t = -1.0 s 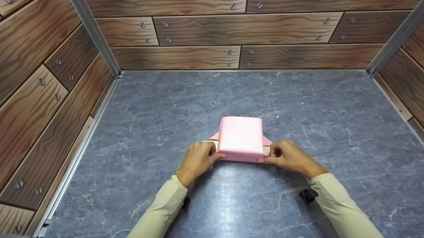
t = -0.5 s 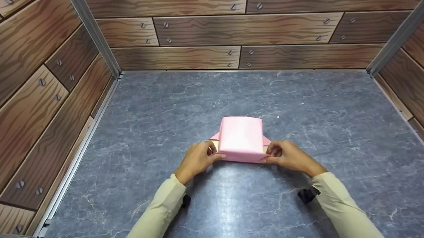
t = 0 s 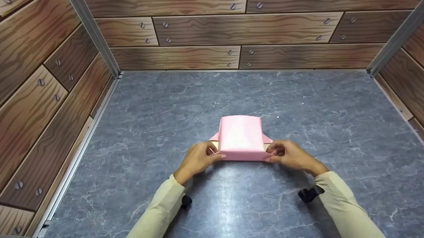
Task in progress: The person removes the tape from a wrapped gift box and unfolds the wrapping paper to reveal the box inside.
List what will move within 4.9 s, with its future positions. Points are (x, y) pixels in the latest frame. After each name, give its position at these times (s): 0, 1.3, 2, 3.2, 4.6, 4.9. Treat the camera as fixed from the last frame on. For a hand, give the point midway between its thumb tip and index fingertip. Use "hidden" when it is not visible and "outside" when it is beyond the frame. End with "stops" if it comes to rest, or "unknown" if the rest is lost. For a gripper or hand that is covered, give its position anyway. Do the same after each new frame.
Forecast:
pink and cream wrapping paper: (240, 138) (242, 144) (245, 168) stops
left hand: (227, 157) (218, 159) (220, 175) (242, 166) (236, 145) (234, 139)
right hand: (271, 160) (276, 163) (277, 172) (268, 166) (264, 141) (265, 138)

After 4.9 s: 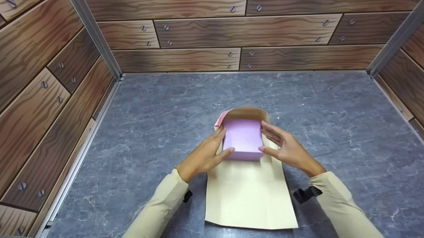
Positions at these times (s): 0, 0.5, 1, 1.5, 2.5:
left hand: (234, 140) (232, 130) (227, 128) (226, 134) (226, 134)

